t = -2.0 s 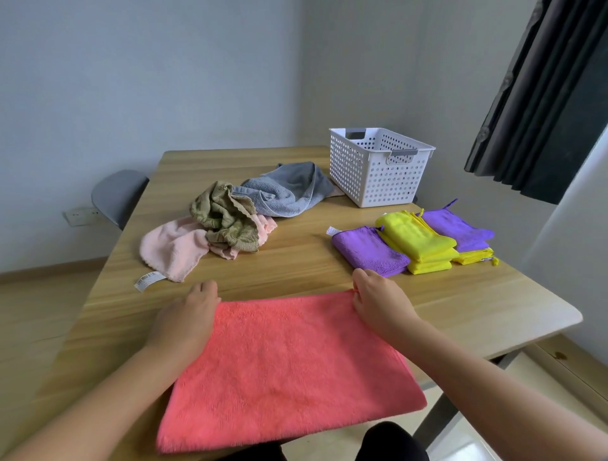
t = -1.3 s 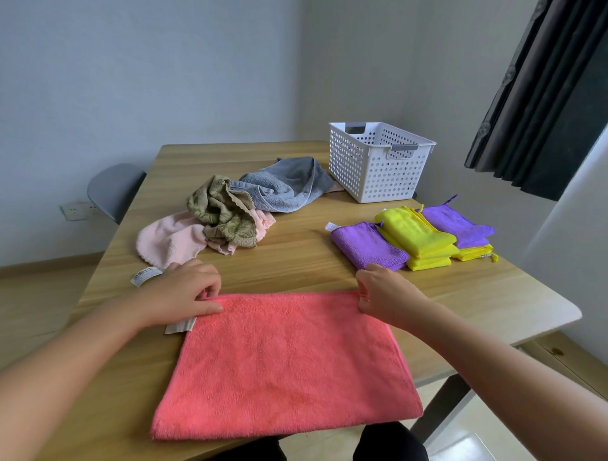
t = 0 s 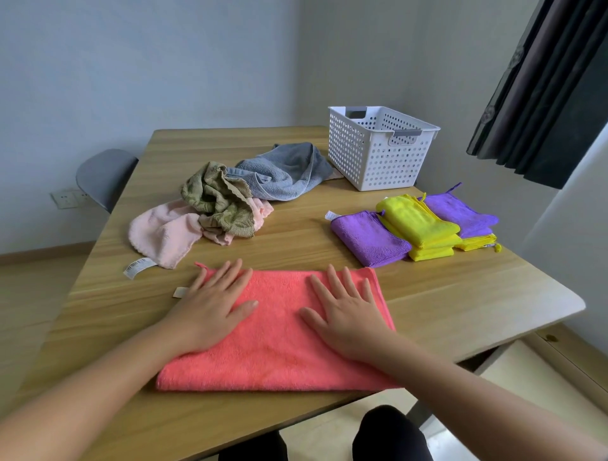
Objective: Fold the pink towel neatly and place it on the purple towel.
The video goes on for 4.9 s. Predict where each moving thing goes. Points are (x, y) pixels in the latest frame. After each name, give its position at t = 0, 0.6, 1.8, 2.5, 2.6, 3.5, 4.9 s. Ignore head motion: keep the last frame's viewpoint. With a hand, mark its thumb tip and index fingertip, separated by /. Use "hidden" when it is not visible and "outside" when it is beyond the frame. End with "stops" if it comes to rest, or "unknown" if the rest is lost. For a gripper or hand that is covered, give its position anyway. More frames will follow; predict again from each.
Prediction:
coral pink towel: (278, 328) (270, 309) (259, 350) (296, 346) (301, 354) (310, 303) (314, 344)
left hand: (252, 303)/(251, 261) (255, 339)/(256, 282) (264, 442)/(277, 346) (241, 417)/(249, 402) (242, 394)/(241, 359) (262, 257)/(277, 234) (291, 365)/(299, 306)
right hand: (303, 310)/(310, 271) (280, 328)/(279, 285) (298, 449)/(277, 403) (369, 363)/(362, 378) (377, 336)/(368, 350) (365, 265)/(357, 251) (356, 406)/(323, 339)

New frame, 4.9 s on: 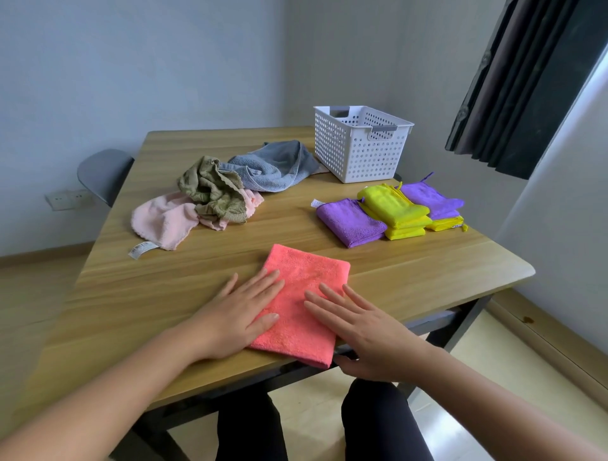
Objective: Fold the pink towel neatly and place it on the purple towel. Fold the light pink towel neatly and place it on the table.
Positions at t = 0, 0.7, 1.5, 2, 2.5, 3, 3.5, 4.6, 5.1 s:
coral pink towel: (299, 302) (301, 292) (298, 283) (302, 297) (315, 248) (346, 230) (338, 232) (369, 228) (369, 228)
left hand: (279, 315)/(286, 273) (276, 320)/(276, 311) (265, 258)/(256, 249) (273, 276)/(273, 271) (300, 206)/(306, 193) (346, 184)/(356, 179) (328, 184)/(333, 172) (226, 232)/(230, 212) (215, 226)/(205, 203)
right hand: (335, 353)/(307, 298) (335, 300)/(344, 318) (335, 256)/(339, 252) (327, 271)/(324, 268) (349, 237)/(351, 232) (381, 205)/(377, 200) (369, 199)/(358, 189) (259, 223)/(253, 204) (261, 213)/(264, 219)

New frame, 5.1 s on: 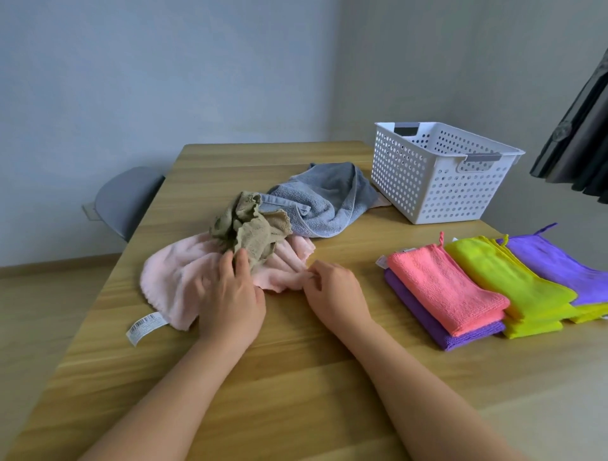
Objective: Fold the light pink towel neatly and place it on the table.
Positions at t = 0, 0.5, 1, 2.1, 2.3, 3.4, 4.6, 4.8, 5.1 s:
light pink towel: (204, 274) (270, 294) (297, 306) (340, 284) (354, 288) (581, 427) (348, 235) (363, 204) (323, 188)
olive green cloth: (250, 228) (292, 250) (266, 259) (230, 269) stops
left hand: (248, 290)/(238, 256) (290, 291)/(306, 271) (293, 291)/(299, 275) (326, 279)/(327, 244) (326, 278)/(318, 266) (574, 18)/outside outside outside outside
right hand: (312, 278)/(315, 286) (322, 311)/(315, 301) (318, 319)/(316, 309) (355, 260)/(346, 275) (383, 249)/(371, 269) (506, 72)/outside outside/(602, 22) (507, 10)/(590, 38) (511, 25)/(563, 37)

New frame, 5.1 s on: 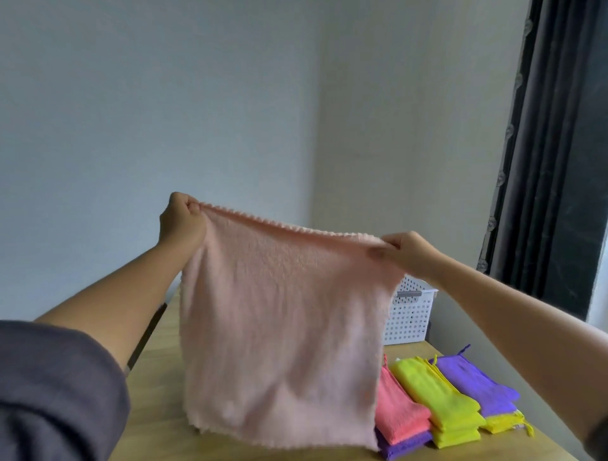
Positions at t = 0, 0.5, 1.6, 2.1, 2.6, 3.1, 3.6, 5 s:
light pink towel: (285, 328) (275, 277) outside outside outside outside outside outside
left hand: (188, 202)/(192, 201) (167, 199)/(168, 198) (139, 454)/outside (146, 445)/outside outside (163, 436)/(178, 423) (163, 446)/(154, 428) outside
right hand: (367, 253)/(385, 262) (375, 236)/(386, 244) (352, 442)/(350, 454) (352, 438)/(352, 437) (348, 448)/(350, 446) (370, 424)/(367, 421) (359, 423)/(349, 393) outside/(309, 438)

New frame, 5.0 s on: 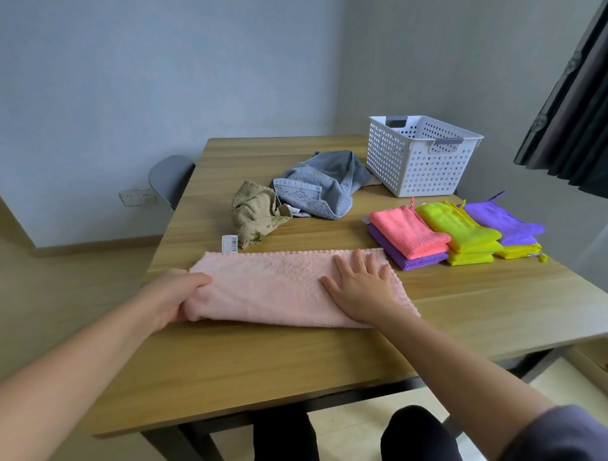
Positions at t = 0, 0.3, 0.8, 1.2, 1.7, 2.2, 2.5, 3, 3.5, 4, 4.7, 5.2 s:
light pink towel: (295, 288) (286, 293) (292, 294) (294, 324) (326, 325) (337, 312) (341, 304) (341, 318) (337, 280) (325, 265) stops
left hand: (211, 282)/(208, 285) (206, 278)/(200, 261) (280, 298)/(267, 265) (310, 294)/(314, 263) (321, 279)/(308, 248) (324, 276)/(312, 246) (344, 378)/(342, 312) (306, 412)/(326, 354) (303, 255)/(298, 265) (284, 232)/(281, 239) (315, 251)/(302, 228) (283, 256)/(279, 238)
right hand: (323, 276)/(336, 253) (322, 276)/(335, 254) (317, 277)/(325, 252) (333, 274)/(351, 259) (338, 253)/(344, 230) (343, 270)/(349, 237) (380, 340)/(369, 282) (412, 384)/(376, 346) (379, 250)/(379, 268) (353, 222)/(353, 244) (333, 255)/(340, 234) (336, 261)/(338, 236)

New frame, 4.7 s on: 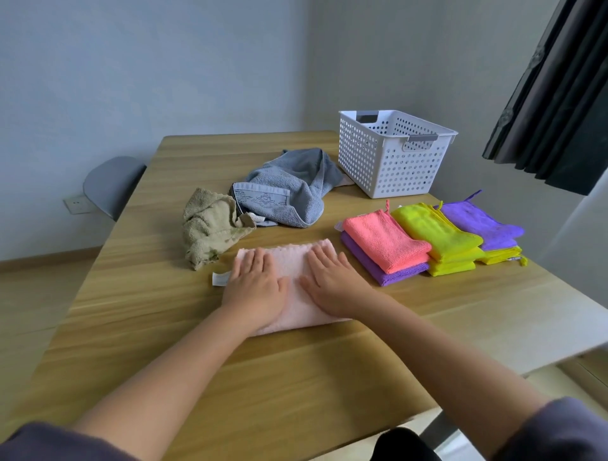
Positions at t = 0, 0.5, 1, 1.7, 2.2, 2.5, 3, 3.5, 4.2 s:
left hand: (282, 270)/(266, 243) (240, 283)/(237, 259) (248, 288)/(251, 295) (283, 298)/(272, 291) (266, 301)/(262, 299) (252, 308)/(245, 303) (326, 273)/(323, 244) (321, 270)/(323, 246) (318, 267)/(326, 249)
right hand: (302, 274)/(311, 247) (306, 283)/(308, 251) (286, 301)/(296, 268) (283, 268)/(286, 256) (278, 273)/(283, 250) (278, 274)/(283, 251) (360, 277)/(347, 272) (353, 285)/(349, 290) (334, 306)/(315, 313)

